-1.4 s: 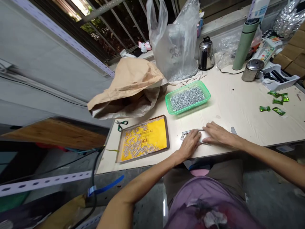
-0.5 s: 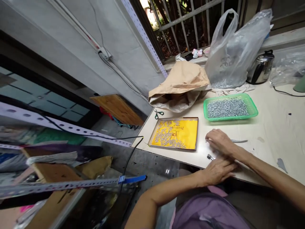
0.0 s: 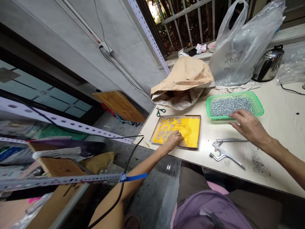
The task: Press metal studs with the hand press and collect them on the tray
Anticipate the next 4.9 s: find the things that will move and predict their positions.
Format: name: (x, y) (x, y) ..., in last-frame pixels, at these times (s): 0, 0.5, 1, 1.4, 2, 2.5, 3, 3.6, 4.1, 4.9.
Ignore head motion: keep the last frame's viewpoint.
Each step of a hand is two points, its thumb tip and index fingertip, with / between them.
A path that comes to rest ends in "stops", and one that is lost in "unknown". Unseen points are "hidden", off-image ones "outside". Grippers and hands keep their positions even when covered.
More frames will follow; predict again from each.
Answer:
silver hand press pliers: (224, 151) (227, 150) (230, 152) (230, 151) (228, 152) (232, 151) (238, 154) (230, 148) (229, 148) (227, 150)
small metal stud: hidden (209, 147) (217, 155) (217, 154) (216, 154) hidden hidden hidden hidden hidden
left hand: (181, 138)/(181, 142) (205, 147)/(206, 148) (219, 154)/(215, 156) (218, 156)/(215, 156) (217, 156)/(216, 157) (227, 157)/(226, 151) (237, 161)/(239, 152) (243, 164)/(247, 156) (247, 182)/(246, 175) (183, 138)/(183, 140)
right hand: (231, 120)/(228, 116) (237, 161)/(235, 159) (245, 164)/(241, 168) (246, 166)/(240, 168) (236, 164)/(237, 140) (238, 159)/(240, 150) (243, 160)/(245, 153) (247, 148)/(248, 146) (218, 148)/(219, 151) (236, 138)/(234, 135)

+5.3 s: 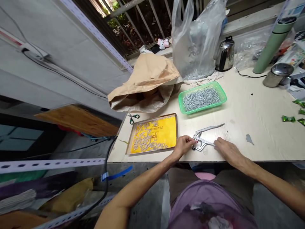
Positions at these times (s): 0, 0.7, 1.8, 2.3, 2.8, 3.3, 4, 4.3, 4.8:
left hand: (196, 141)/(195, 143) (197, 145)/(196, 148) (197, 147)/(194, 148) (196, 148)/(193, 150) (198, 145)/(193, 147) (197, 148)/(193, 147) (200, 150)/(193, 149) (200, 150)/(193, 149) (197, 145)/(191, 149)
right hand: (216, 146)/(216, 149) (218, 148)/(214, 148) (219, 146)/(215, 149) (219, 146)/(215, 149) (219, 146)/(215, 149) (219, 146)/(215, 149) (211, 150)/(210, 128) (212, 148)/(209, 129) (214, 146)/(211, 137)

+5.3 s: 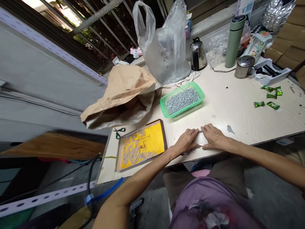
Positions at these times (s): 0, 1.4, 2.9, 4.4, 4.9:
silver hand press pliers: (196, 139) (187, 139) (189, 138) (189, 139) (195, 138)
left hand: (201, 146)/(201, 132) (209, 153)/(210, 144) (182, 142)/(180, 146) (184, 146)/(180, 151) (201, 146)/(201, 132)
right hand: (203, 146)/(200, 132) (185, 140)/(185, 141) (200, 143)/(200, 145) (200, 143)/(196, 129) (202, 145)/(198, 131)

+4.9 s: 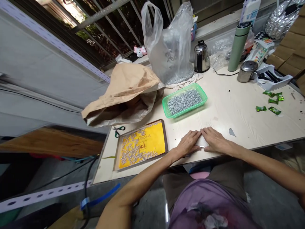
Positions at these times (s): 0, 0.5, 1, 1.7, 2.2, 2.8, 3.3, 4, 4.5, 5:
silver hand press pliers: (196, 140) (195, 140) (190, 141) stops
left hand: (202, 147)/(203, 134) (201, 141)/(199, 142) (207, 153)/(209, 145) (158, 152)/(162, 149) (138, 145)/(141, 147) (166, 142)/(168, 138) (183, 147)/(179, 135) (184, 150)/(181, 137) (185, 151)/(178, 136) (184, 149)/(180, 135)
right hand: (203, 147)/(199, 133) (204, 139)/(204, 141) (204, 128)/(205, 129) (178, 140)/(178, 143) (183, 111)/(180, 111) (202, 142)/(199, 145) (203, 148)/(200, 146) (205, 146)/(203, 149) (201, 150)/(196, 129) (201, 145)/(196, 134)

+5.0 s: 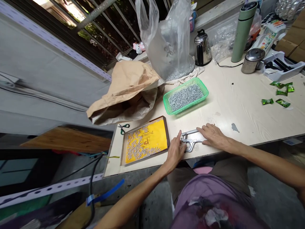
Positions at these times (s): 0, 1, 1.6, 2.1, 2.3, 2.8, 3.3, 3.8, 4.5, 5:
silver hand press pliers: (193, 138) (196, 135) (190, 136) (186, 139) (185, 139) (185, 139) (192, 137) (192, 137) (192, 137) (196, 135)
left hand: (186, 145)/(182, 131) (202, 135)/(201, 137) (210, 150)/(211, 140) (196, 155)/(198, 149) (152, 143)/(156, 141) (147, 141)/(149, 142) (185, 141)/(184, 146) (186, 144)/(184, 149) (186, 145)/(184, 149) (202, 140)/(203, 130)
right hand: (203, 141)/(197, 130) (204, 135)/(205, 135) (202, 120)/(202, 122) (175, 136)/(177, 138) (171, 109)/(171, 109) (192, 132)/(191, 133) (204, 141)/(205, 145) (206, 141)/(204, 145) (204, 142)/(199, 126) (204, 142)/(202, 130)

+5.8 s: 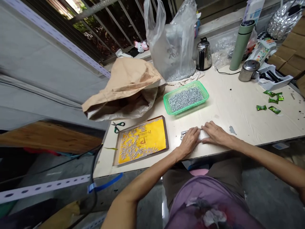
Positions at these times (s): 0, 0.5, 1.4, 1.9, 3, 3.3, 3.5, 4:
silver hand press pliers: (195, 135) (189, 138) stops
small metal stud: hidden hidden hidden hidden (168, 144) (171, 148) (179, 144) (184, 145)
left hand: (201, 139)/(202, 133) (209, 153)/(207, 141) (137, 134)/(137, 135) (137, 135)/(140, 136) (172, 143)/(170, 144) (174, 145)/(171, 149) (181, 142)/(178, 145) (185, 144)/(182, 148)
right hand: (203, 139)/(202, 131) (192, 131)/(192, 132) (181, 105)/(180, 101) (203, 135)/(201, 136) (171, 133)/(168, 134) (152, 131)/(143, 122) (185, 135)/(180, 131) (202, 143)/(200, 144)

